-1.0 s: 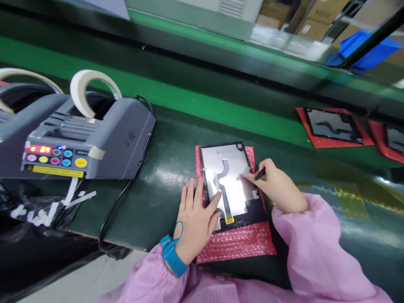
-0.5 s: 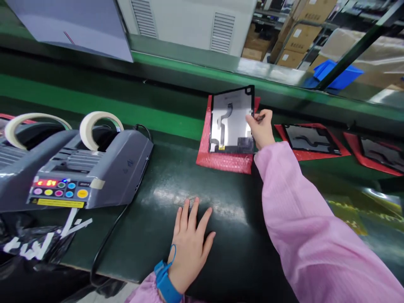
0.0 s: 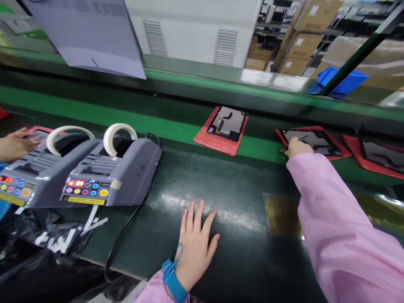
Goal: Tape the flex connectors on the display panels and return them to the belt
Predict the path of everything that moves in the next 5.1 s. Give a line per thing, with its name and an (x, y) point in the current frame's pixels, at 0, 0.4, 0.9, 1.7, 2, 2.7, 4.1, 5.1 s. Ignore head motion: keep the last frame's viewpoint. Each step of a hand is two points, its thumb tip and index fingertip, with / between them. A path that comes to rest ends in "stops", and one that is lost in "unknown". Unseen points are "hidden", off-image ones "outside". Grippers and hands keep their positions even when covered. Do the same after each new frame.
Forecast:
display panel on red bubble wrap: (311, 141) (297, 130) (269, 161) (236, 200) (232, 199) stops
black tweezers: (283, 151) (337, 132) outside (346, 221) (350, 222) (354, 225) (261, 259) (260, 259)
left hand: (212, 231)/(214, 214) (252, 217)/(260, 191) (240, 200)/(237, 176) (220, 218)/(208, 189) (232, 240)/(233, 212) (234, 242)/(235, 213) (218, 246)/(228, 227) (219, 245)/(227, 227)
right hand: (280, 146)/(285, 141) (317, 135)/(331, 132) outside (321, 205)/(325, 214) (323, 205)/(327, 214) (328, 208)/(332, 218) (238, 239)/(241, 250) (238, 241)/(242, 252)

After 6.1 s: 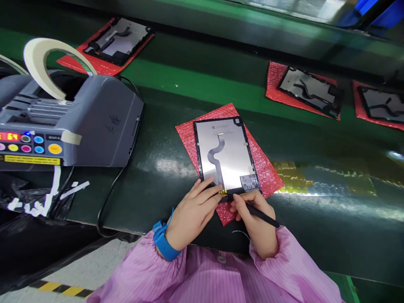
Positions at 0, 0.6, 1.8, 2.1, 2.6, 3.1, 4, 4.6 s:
black tweezers: (256, 211) (271, 223) (245, 178) (246, 174) (229, 186) (243, 197) (236, 153) (225, 150)
white tape strip: (56, 179) (56, 179) hidden hidden hidden (207, 182) (214, 160) (209, 158)
left hand: (214, 204)/(223, 199) (115, 206)/(134, 188) (216, 216)/(221, 199) (205, 209)/(213, 207) (184, 199)/(189, 200) (209, 203)/(208, 203) (221, 196)/(223, 179) (221, 196)/(224, 179)
right hand: (233, 197)/(238, 205) (258, 203)/(250, 200) (218, 197)/(234, 174) (221, 170)/(238, 172) (208, 189)/(224, 184) (207, 191)/(235, 187) (211, 157)/(231, 152) (203, 154)/(222, 144)

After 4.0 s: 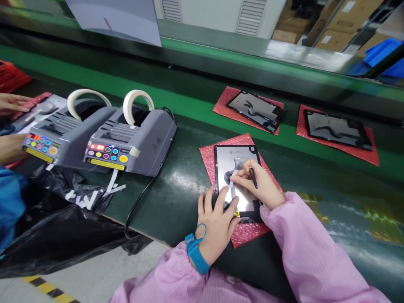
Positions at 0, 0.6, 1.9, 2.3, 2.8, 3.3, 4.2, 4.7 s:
display panel on red bubble wrap: (239, 180) (239, 180) (363, 127) (347, 126) stops
display panel on red bubble wrap: (256, 110) (256, 110) (227, 93) (224, 81) (259, 125) (230, 160) (250, 161) (239, 174)
display panel on red bubble wrap: (337, 130) (337, 130) (337, 130) (339, 70) (390, 43) outside (321, 142) (321, 142)
black tweezers: (253, 177) (243, 172) (384, 125) (297, 131) (403, 71) (374, 104) (308, 180) (381, 222)
left hand: (235, 216)/(238, 199) (235, 216)/(239, 200) (225, 115)/(236, 115) (231, 93)/(236, 94) (248, 146)/(257, 144) (203, 181)/(214, 175) (213, 196)/(216, 173) (233, 205)/(249, 190)
right hand: (231, 178)/(248, 175) (223, 173)/(240, 166) (363, 123)/(373, 122) (304, 131)/(294, 128) (381, 71)/(394, 67) (376, 119)/(389, 128) (281, 172)/(294, 176) (365, 201)/(348, 199)

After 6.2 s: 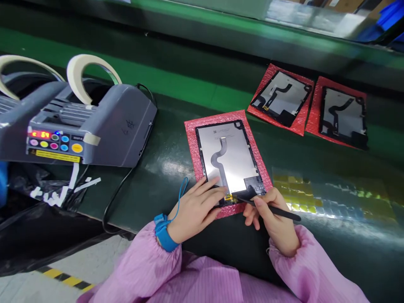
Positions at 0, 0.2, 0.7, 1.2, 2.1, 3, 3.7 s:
black tweezers: (273, 210) (268, 208) (265, 209) (268, 208) (253, 199) (230, 155) (227, 139)
white tape strip: (74, 175) (74, 175) (74, 175) (74, 175) (205, 189) (210, 168) hidden
left hand: (220, 208)/(227, 198) (219, 207)/(227, 197) (220, 207)/(228, 196) (221, 206)/(230, 197) (193, 214)/(198, 199) (215, 195)/(217, 175) (218, 195)/(218, 175)
right hand: (257, 198)/(264, 207) (250, 197)/(258, 206) (248, 198)/(255, 207) (249, 195)/(256, 203) (223, 204)/(245, 196) (209, 162)/(227, 156) (212, 142)/(232, 134)

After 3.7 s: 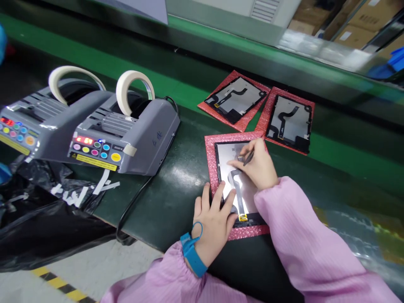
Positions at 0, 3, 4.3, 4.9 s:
display panel on red bubble wrap: (290, 123) (273, 160) (261, 203) (260, 200)
black tweezers: (248, 157) hidden (378, 231) (371, 230)
left hand: (234, 212)/(235, 192) (198, 185)/(215, 181) (233, 220)/(229, 189) (250, 241)/(270, 226)

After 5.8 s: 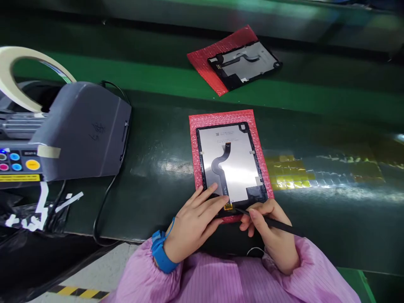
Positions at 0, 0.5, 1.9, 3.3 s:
black tweezers: (273, 222) (270, 220) (283, 225) (240, 168)
white tape strip: (42, 196) (42, 196) (42, 196) (217, 176)
left hand: (219, 217)/(229, 199) (221, 217)/(230, 199) (188, 227)/(189, 191) (225, 208)/(228, 194)
right hand: (249, 211)/(255, 221) (245, 209)/(252, 219) (268, 213)/(264, 211) (215, 174)/(232, 165)

